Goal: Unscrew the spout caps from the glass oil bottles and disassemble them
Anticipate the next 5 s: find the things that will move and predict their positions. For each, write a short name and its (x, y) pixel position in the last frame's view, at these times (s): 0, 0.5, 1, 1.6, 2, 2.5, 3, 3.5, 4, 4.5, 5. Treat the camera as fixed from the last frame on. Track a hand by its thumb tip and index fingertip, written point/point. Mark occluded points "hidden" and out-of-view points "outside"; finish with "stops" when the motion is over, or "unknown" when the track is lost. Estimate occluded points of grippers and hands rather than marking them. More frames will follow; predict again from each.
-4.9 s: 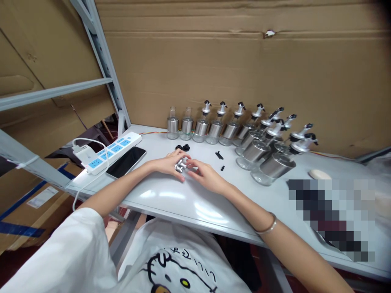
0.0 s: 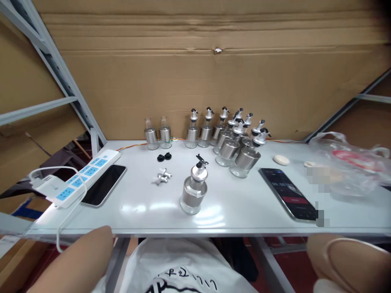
glass oil bottle with steel sleeve: (193, 195) (193, 195) (194, 197) (203, 202) (186, 146) (181, 136) stops
silver pour spout: (199, 172) (200, 170) (200, 172) (204, 169) (223, 131) (209, 139) (204, 142) (194, 156) (187, 174) (188, 178) (195, 187)
black spout lever: (201, 164) (203, 163) (202, 163) (203, 156) hidden hidden hidden (191, 149) (186, 165) (187, 171) (196, 170)
small black spout tip: hidden hidden hidden hidden hidden hidden hidden hidden (181, 165) (183, 171) (192, 181)
black rubber stopper: hidden hidden hidden (205, 179) (222, 136) (208, 144) (203, 153) (197, 163) (184, 183) (185, 192) (187, 196)

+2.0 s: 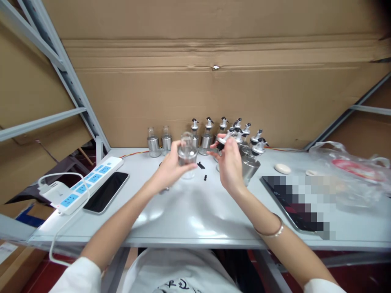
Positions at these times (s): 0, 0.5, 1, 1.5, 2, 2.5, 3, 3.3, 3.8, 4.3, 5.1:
glass oil bottle with steel sleeve: (188, 155) (183, 144) stops
silver pour spout: (224, 140) (210, 148) (205, 150) (195, 164) (188, 182) (189, 186) (197, 196) (199, 198) (199, 198) (197, 202) (198, 202)
black spout lever: hidden hidden hidden (192, 157) (188, 173) (189, 180) (197, 179) (203, 159) (208, 167) (205, 167) (203, 165)
small black spout tip: hidden hidden hidden hidden (182, 173) (184, 180) (193, 190) (196, 191) stops
black rubber stopper: (221, 146) (209, 153) (203, 162) (198, 172) (184, 191) (186, 201) (188, 205) (190, 207) stops
left hand: (197, 166)/(186, 149) (188, 149)/(182, 136) (185, 147)/(178, 131) (194, 184)/(192, 164) (190, 196)/(186, 186) (191, 201)/(195, 202) (195, 212)/(199, 215) (197, 211)/(203, 211) (196, 209)/(202, 208) (192, 208)/(198, 202) (193, 209)/(199, 203)
right hand: (229, 140)/(218, 139) (212, 148)/(207, 146) (205, 153)/(203, 156) (191, 168)/(192, 170) (188, 181)/(186, 175) (190, 192)/(180, 179) (203, 180)/(196, 183) (205, 158)/(204, 161) (212, 169)/(207, 170) (211, 169)/(204, 164) (208, 167)/(202, 161)

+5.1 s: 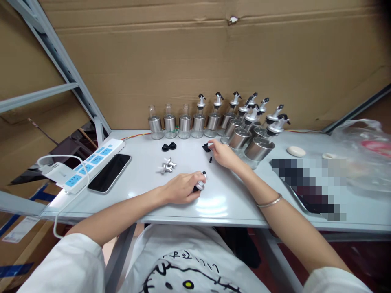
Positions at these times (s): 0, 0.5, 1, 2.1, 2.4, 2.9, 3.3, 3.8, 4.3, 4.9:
silver pour spout: (201, 183) (200, 182) (200, 177) (197, 166) (192, 171) (190, 166) (190, 166) (190, 166) (190, 169) (195, 171)
small black spout tip: (204, 173) (203, 171) (201, 166) (198, 161) (205, 148) (215, 151) (214, 157) (214, 159) stops
black rubber stopper: (196, 189) (195, 187) (195, 183) (192, 179) (191, 178) (190, 173) stops
left hand: (197, 190)/(204, 184) (199, 189)/(204, 182) (203, 187)/(201, 179) (199, 170)/(201, 175) (197, 166)/(195, 171) (194, 161)/(192, 167) (193, 161)/(192, 167) (193, 162)/(192, 167) (195, 164)/(192, 168) (203, 182)/(196, 166)
right hand: (214, 149)/(208, 143) (213, 151)/(203, 144) (198, 163)/(201, 169) (197, 162)/(205, 173) (203, 149)/(211, 157) (216, 149)/(214, 153) (217, 156)/(216, 159) (218, 161)/(214, 161) (204, 155)/(205, 156) (195, 172)/(201, 166)

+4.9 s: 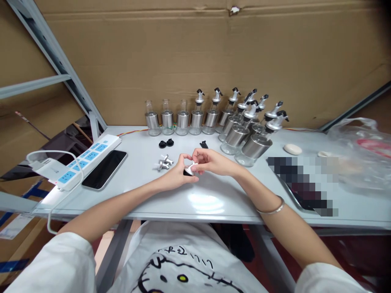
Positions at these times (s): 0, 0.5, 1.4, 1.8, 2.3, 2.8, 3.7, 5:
silver pour spout: (191, 168) (193, 164) (187, 158) (193, 148) (189, 146) (182, 154) (171, 160) hidden
black rubber stopper: (186, 173) (188, 162) (181, 159) (173, 142) (163, 140) stops
left hand: (199, 179)/(192, 163) (188, 167)/(190, 164) (185, 150)/(176, 164) (171, 145)/(172, 142) (158, 140)/(167, 136) (162, 138)/(167, 137) (173, 151)/(177, 152) (173, 152)/(177, 155)
right hand: (191, 169)/(197, 163) (193, 167)/(198, 173) (195, 157)/(189, 156) (197, 150)/(192, 149) (193, 149)/(191, 149) (185, 155)/(187, 156) (175, 166)/(170, 159) (196, 103)/(205, 96)

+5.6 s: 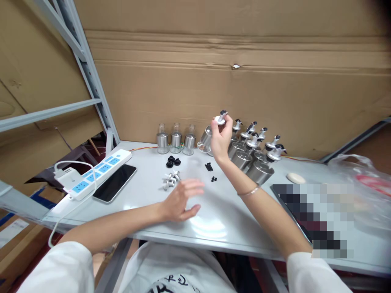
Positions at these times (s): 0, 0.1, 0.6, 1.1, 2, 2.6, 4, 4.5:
glass oil bottle with steel sleeve: (206, 142) (210, 146) (196, 201) (198, 209) (202, 212) (200, 209) (202, 145) (204, 145)
silver pour spout: (221, 119) (225, 129) (206, 180) (210, 192) (219, 185) (233, 185) (205, 126) (202, 169)
black spout lever: (224, 113) (231, 122) (211, 173) (213, 184) (227, 175) (232, 176) (202, 122) (201, 162)
left hand: (198, 211)/(205, 197) (198, 204)/(193, 176) (204, 222)/(204, 199) (204, 227)/(202, 212) (206, 234)/(208, 213) (206, 239)/(209, 216) (204, 215)/(206, 196) (203, 198)/(205, 192)
right hand: (214, 123)/(219, 117) (218, 132)/(222, 123) (203, 186)/(196, 172) (206, 201)/(197, 185) (220, 191)/(204, 179) (214, 201)/(216, 178) (205, 133)/(206, 126) (197, 169)/(201, 165)

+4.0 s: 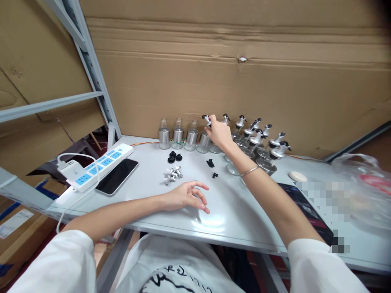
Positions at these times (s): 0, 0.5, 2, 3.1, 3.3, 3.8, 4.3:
silver pour spout: (208, 121) (204, 164) (200, 192) (199, 198) (199, 199) (198, 199) (200, 191)
black spout lever: (205, 116) (203, 156) (203, 178) (207, 197) (207, 198) (208, 198) (214, 179)
left hand: (206, 209)/(207, 191) (205, 193)/(207, 187) (204, 186)/(204, 203) (203, 191)/(203, 205) (203, 191)/(201, 205) (203, 192)/(197, 205) (203, 185)/(199, 194)
right hand: (207, 128)/(209, 121) (199, 164)/(203, 160) (201, 186)/(208, 195) (204, 211)/(213, 204) (203, 212)/(215, 204) (204, 214)/(217, 204) (208, 179)/(222, 186)

